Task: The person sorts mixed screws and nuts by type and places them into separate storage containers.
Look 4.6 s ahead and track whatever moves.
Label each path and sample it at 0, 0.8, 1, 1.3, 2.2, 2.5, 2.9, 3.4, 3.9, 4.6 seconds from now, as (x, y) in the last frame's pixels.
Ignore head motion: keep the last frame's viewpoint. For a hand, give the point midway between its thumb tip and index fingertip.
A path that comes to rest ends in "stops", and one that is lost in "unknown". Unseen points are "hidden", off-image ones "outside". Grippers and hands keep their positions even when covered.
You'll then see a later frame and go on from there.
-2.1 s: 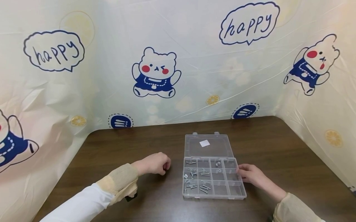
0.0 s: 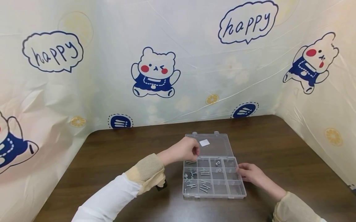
small silver nut: (195, 154) (215, 156) hidden hidden hidden hidden hidden hidden hidden hidden
small silver nut: hidden (152, 159) (152, 159) (152, 159) (152, 159) (152, 159) (152, 159) hidden hidden (171, 155)
left hand: (191, 157) (211, 158) (210, 156) (199, 156) (165, 159) (158, 159) (149, 157) (147, 160) (150, 161) (167, 158)

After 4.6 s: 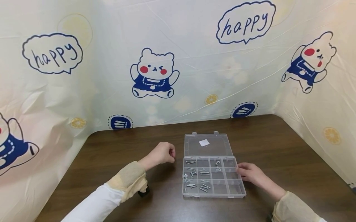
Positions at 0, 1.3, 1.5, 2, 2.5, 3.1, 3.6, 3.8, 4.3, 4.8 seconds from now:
small silver nut: (171, 155) (208, 154) (210, 155) (212, 162) stops
left hand: (167, 158) (203, 157) (205, 157) (207, 156) (190, 159) (167, 159) (152, 160) (147, 162) (140, 169) (138, 173)

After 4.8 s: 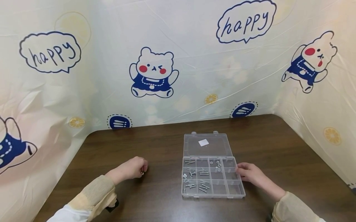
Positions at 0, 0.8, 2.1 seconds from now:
small silver nut: (142, 173) (150, 172) hidden
left hand: (137, 173) (145, 174) unknown

